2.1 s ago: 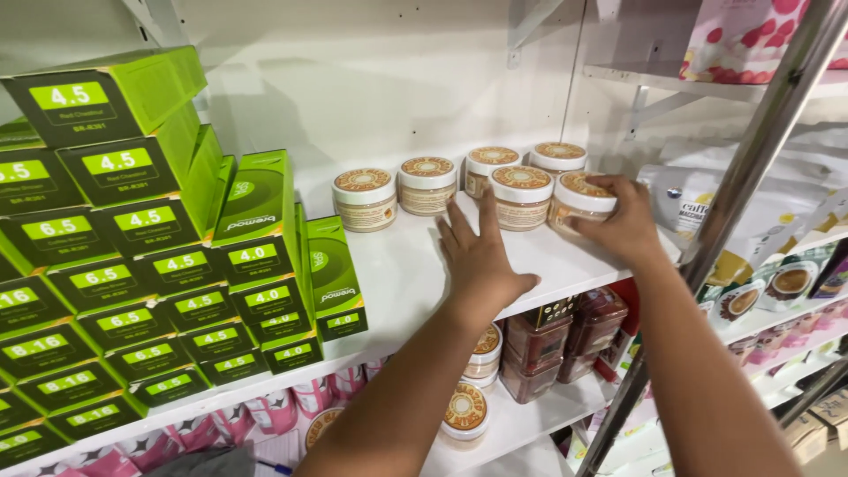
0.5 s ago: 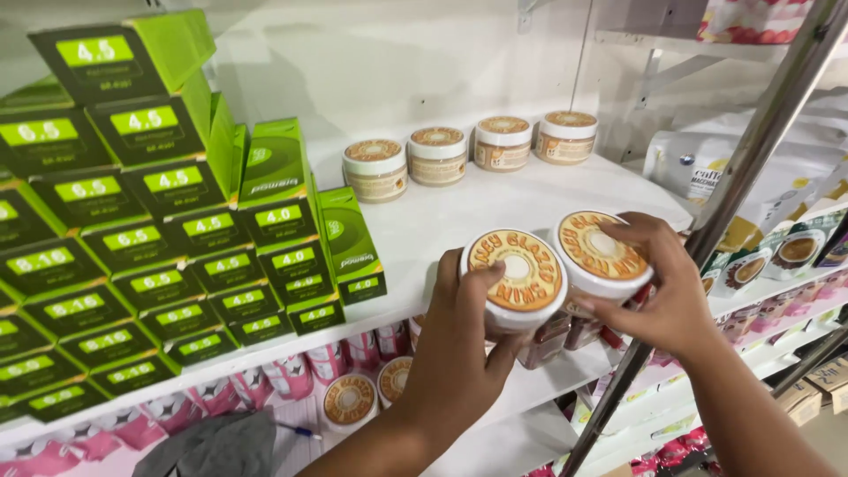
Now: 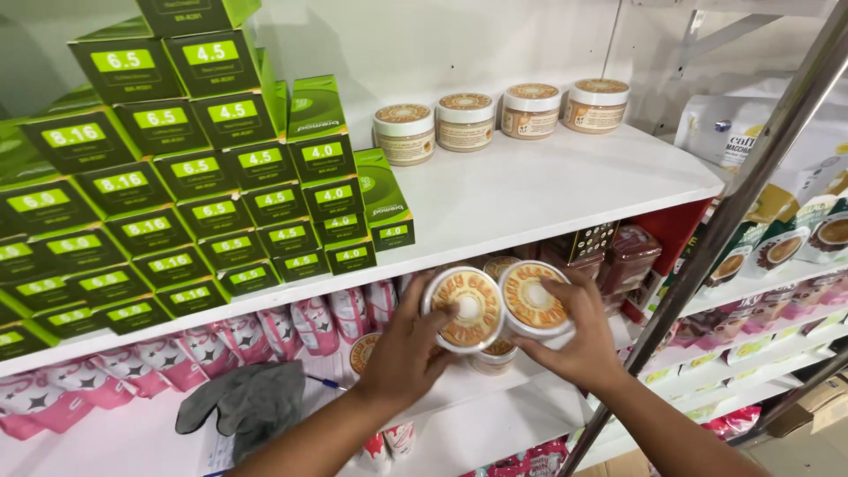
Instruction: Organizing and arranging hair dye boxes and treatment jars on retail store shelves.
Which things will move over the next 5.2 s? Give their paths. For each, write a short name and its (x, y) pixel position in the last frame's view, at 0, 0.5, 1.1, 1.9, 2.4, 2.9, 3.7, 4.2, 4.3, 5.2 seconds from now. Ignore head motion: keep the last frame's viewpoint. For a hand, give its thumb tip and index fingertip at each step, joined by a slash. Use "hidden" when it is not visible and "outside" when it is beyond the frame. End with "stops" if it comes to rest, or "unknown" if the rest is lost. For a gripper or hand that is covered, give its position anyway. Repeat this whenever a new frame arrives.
orange-lidded treatment jar: (464, 310) (439, 287) (452, 278) (457, 277) (446, 278) stops
orange-lidded treatment jar: (537, 302) (498, 274) stops
orange-lidded treatment jar: (404, 134) (404, 134) (404, 134) (404, 134) (404, 134) (404, 134) (404, 134) (404, 134) (390, 124) (408, 136)
orange-lidded treatment jar: (465, 121) (465, 121) (465, 121) (465, 121) (465, 121) (465, 121) (465, 121) (465, 121) (446, 116) (463, 138)
left hand: (458, 357)/(458, 306) (448, 314)/(422, 276) (459, 296)/(426, 260) (460, 312)/(433, 264) (467, 349)/(454, 286) (518, 330)/(515, 232) (517, 162)/(485, 82) (440, 125)/(391, 74) (437, 122)/(387, 88) (425, 134)/(400, 108)
right hand: (520, 343)/(549, 282) (484, 285)/(527, 232) (486, 280)/(513, 250) (476, 293)/(498, 255) (479, 329)/(469, 292) (533, 261)/(543, 223) (584, 112)/(618, 48) (440, 133)/(452, 72) (439, 130)/(454, 93) (445, 133)/(476, 97)

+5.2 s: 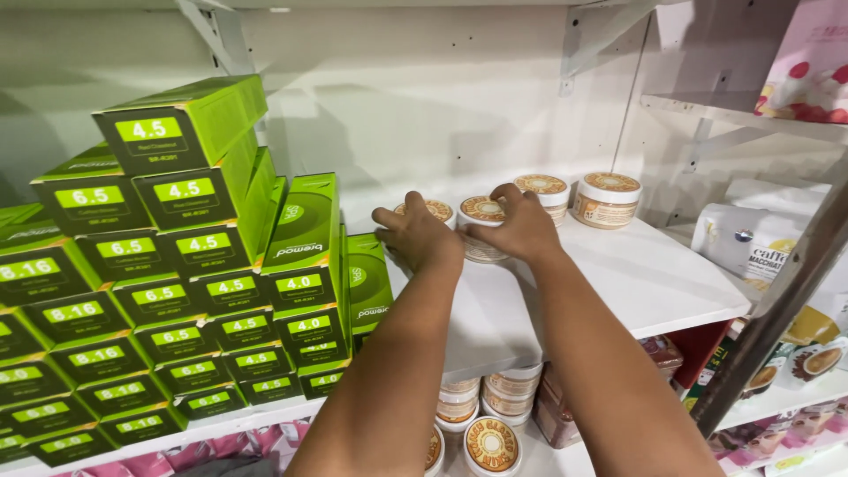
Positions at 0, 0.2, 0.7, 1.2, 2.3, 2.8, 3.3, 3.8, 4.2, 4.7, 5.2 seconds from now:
orange-lidded treatment jar: (427, 223) (432, 229) (460, 276) (491, 298) (474, 471) outside (339, 461) (349, 437) (347, 450) stops
orange-lidded treatment jar: (484, 227) (488, 232) (538, 278) (593, 327) outside outside (390, 474) (390, 452) (378, 473) (397, 452) (397, 452)
left hand: (444, 235)/(420, 207) (457, 239)/(416, 193) (500, 305)/(445, 255) (523, 364)/(482, 269) outside outside outside/(312, 464) outside/(319, 442) outside/(317, 451) outside (580, 401)/(554, 288)
right hand: (466, 234)/(499, 195) (468, 239)/(504, 197) (511, 305)/(583, 207) (558, 359)/(671, 269) outside/(580, 461) outside outside/(413, 459) outside/(402, 432) outside/(390, 437) outside (555, 313)/(593, 243)

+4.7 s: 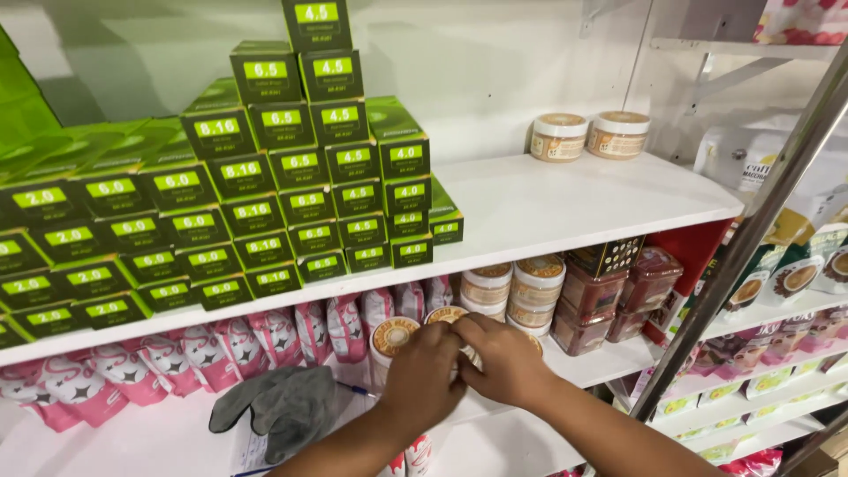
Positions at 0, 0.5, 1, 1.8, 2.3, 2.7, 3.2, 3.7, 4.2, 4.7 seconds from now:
orange-lidded treatment jar: (559, 136) (559, 136) (559, 136) (564, 144) (568, 147) (566, 149) (561, 151) (542, 164) (550, 200) (582, 245)
orange-lidded treatment jar: (619, 134) (619, 134) (619, 134) (619, 139) (619, 142) (617, 144) (606, 147) (586, 157) (612, 196) (664, 245)
left hand: (458, 374)/(456, 339) (583, 240)/(567, 169) (573, 171)/(513, 137) (587, 153)/(539, 128) (590, 155)/(542, 131) (582, 160)/(545, 135) (585, 161)/(537, 135) (575, 178)/(516, 152) (585, 220)/(510, 171) (612, 287)/(543, 200)
right hand: (463, 367)/(457, 329) (565, 196)/(591, 146) (569, 173)/(626, 98) (598, 152)/(637, 121) (602, 149)/(655, 116) (603, 151)/(649, 115) (592, 156)/(624, 121) (591, 167)/(602, 130) (605, 216)/(638, 157) (641, 279)/(694, 219)

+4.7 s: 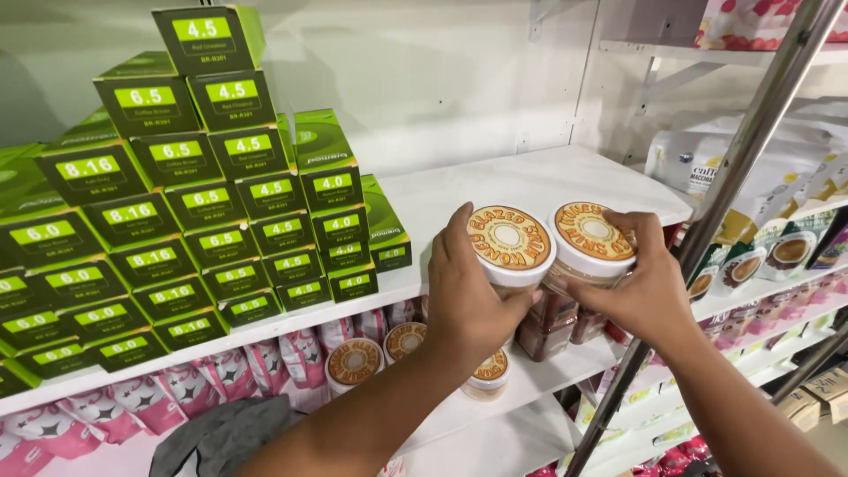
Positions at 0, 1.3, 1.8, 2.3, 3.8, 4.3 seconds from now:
orange-lidded treatment jar: (509, 250) (320, 364) (322, 361) (339, 359) hidden hidden
orange-lidded treatment jar: (592, 246) (386, 340) (387, 340) (402, 339) hidden hidden
left hand: (536, 295)/(462, 206) (347, 388)/(285, 339) (352, 382)/(288, 328) (419, 399)/(402, 343) outside outside
right hand: (567, 284)/(616, 219) (367, 370)/(409, 321) (371, 373)/(409, 319) (408, 391)/(417, 335) outside outside

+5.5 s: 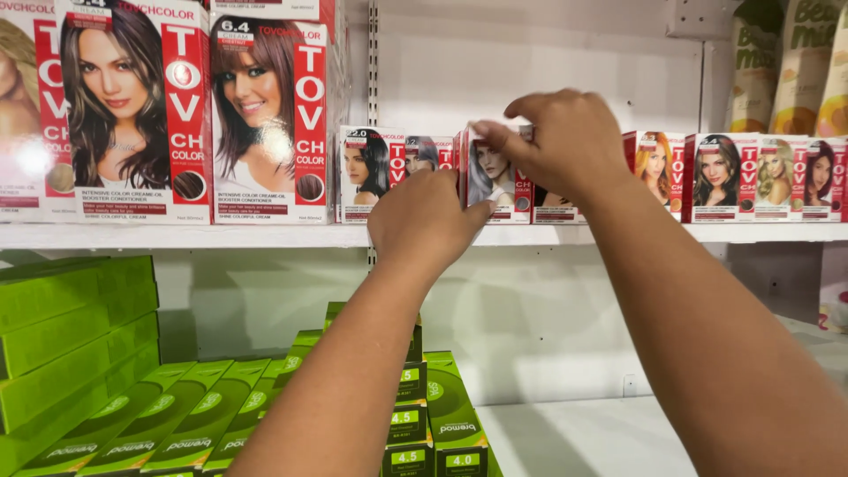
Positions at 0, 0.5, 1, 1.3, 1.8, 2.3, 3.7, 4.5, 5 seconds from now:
bunch of small red hair dye boxes: (510, 174) (509, 171) (515, 171) (518, 169) (549, 157) (680, 335) (585, 440) (588, 426) (557, 408)
left hand: (492, 211)/(455, 206) (488, 207)/(457, 191) (494, 214)/(449, 166) (495, 211)/(456, 148) (496, 215)/(460, 135) (605, 369)/(584, 281) (577, 462)/(517, 403) (593, 432)/(517, 361) (545, 420)/(500, 373)
right hand: (478, 129)/(512, 121) (481, 132)/(512, 134) (492, 144)/(521, 126) (495, 142)/(542, 115) (574, 132)/(603, 83) (712, 317)/(707, 242) (627, 476)/(582, 381) (606, 444)/(566, 390) (576, 431)/(543, 372)

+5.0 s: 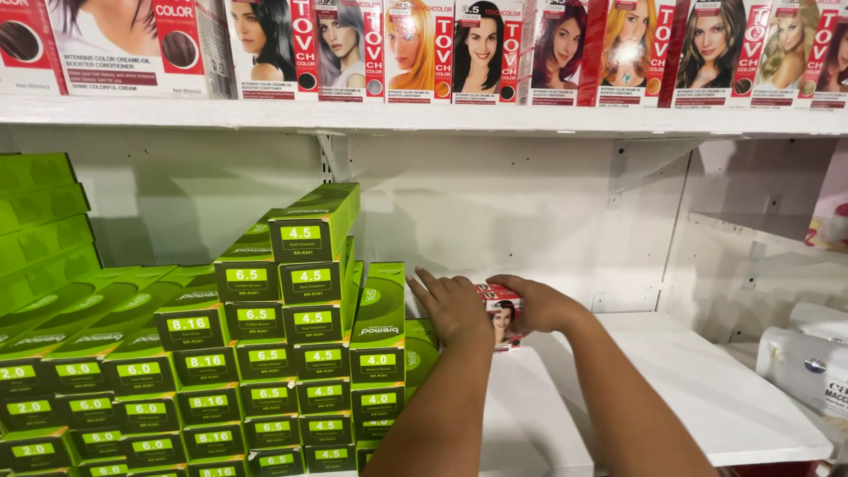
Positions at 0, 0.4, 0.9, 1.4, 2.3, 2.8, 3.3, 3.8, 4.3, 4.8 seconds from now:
bunch of small red hair dye boxes: (498, 315) (494, 312) (470, 318) (446, 324) stops
small red dye box with orange-haired model: (419, 53) (419, 53) (419, 53) (419, 53) (419, 53) (419, 53) (419, 53) (399, 80) (406, 75) (404, 68)
left hand: (486, 326)/(446, 282) (473, 305)/(446, 276) (481, 363)/(468, 272) (246, 157)/(215, 23) (284, 71)/outside (278, 76)/outside (276, 75)/outside (280, 76)/outside (281, 74)/outside (285, 64)/outside
right hand: (514, 336)/(491, 282) (498, 329)/(487, 266) (476, 295)/(426, 237) (336, 53)/outside (306, 36)/outside (285, 10)/(319, 10) (289, 16)/(337, 10) outside outside outside

